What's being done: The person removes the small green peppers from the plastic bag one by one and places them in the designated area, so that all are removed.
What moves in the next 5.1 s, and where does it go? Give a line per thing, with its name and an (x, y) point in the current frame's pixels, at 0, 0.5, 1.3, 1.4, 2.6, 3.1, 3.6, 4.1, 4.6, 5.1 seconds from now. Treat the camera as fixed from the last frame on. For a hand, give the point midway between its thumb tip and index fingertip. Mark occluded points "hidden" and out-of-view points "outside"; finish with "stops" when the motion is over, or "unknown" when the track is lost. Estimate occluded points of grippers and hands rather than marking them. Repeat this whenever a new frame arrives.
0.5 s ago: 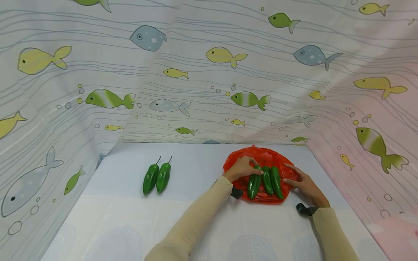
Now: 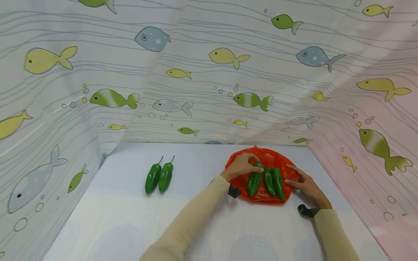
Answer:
small green pepper: (255, 180) (254, 176) (249, 172) (248, 173) (229, 171) (215, 172) (202, 173) (194, 175) (187, 176) (182, 176)
left hand: (259, 167) (258, 163) (254, 160) (253, 160) (231, 158) (216, 159) (202, 159) (194, 161) (187, 161) (181, 162)

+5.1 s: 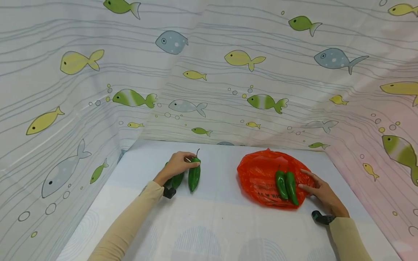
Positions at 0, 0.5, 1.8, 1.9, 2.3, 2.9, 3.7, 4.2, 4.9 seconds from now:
left hand: (194, 161) (191, 160) (188, 162) (190, 160) (200, 156) (222, 155) (249, 163) (266, 169) (277, 174)

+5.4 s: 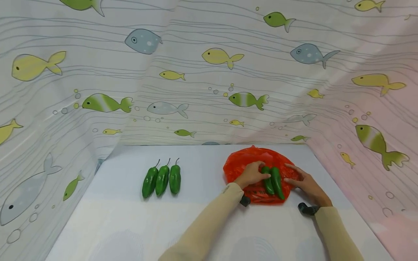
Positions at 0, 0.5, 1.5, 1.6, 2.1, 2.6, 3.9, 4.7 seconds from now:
small green pepper: (268, 181) (267, 183) (263, 183) (264, 184) (264, 182) (262, 180) (256, 175) (243, 170)
left hand: (265, 170) (264, 174) (262, 171) (262, 171) (263, 169) (261, 166) (257, 161) (242, 157)

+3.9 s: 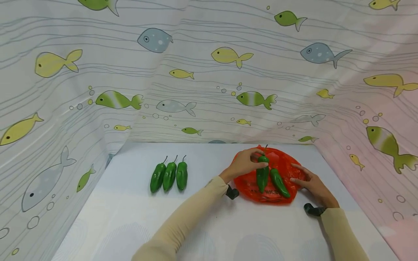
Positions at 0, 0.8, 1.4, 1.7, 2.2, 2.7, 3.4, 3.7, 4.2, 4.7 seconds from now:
small green pepper: (262, 174) (249, 169) (237, 167) (232, 166) (219, 166) (207, 168) (195, 172) (193, 172) stops
left hand: (263, 161) (249, 156) (236, 154) (231, 152) (217, 153) (205, 154) (192, 159) (191, 159) stops

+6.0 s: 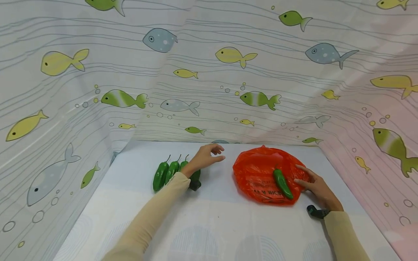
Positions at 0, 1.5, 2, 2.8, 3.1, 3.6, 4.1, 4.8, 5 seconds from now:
small green pepper: (282, 184) (282, 184) (283, 184) (283, 185) (286, 189) (287, 191) (288, 194) (279, 188) (277, 186)
left hand: (221, 155) (271, 168) (276, 171) (278, 175) (279, 177) (279, 185) (282, 187) (277, 178) (274, 173)

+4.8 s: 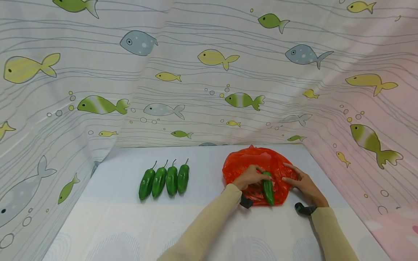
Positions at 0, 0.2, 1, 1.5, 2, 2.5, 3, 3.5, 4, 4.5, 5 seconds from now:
small green pepper: (267, 188) (265, 185) (262, 180) (260, 178) (257, 175) (254, 173) (250, 172) (243, 173) (235, 172) (225, 172) (217, 172)
left hand: (264, 177) (261, 173) (260, 167) (258, 164) (255, 161) (252, 159) (249, 157) (242, 158) (233, 158) (223, 157) (215, 159)

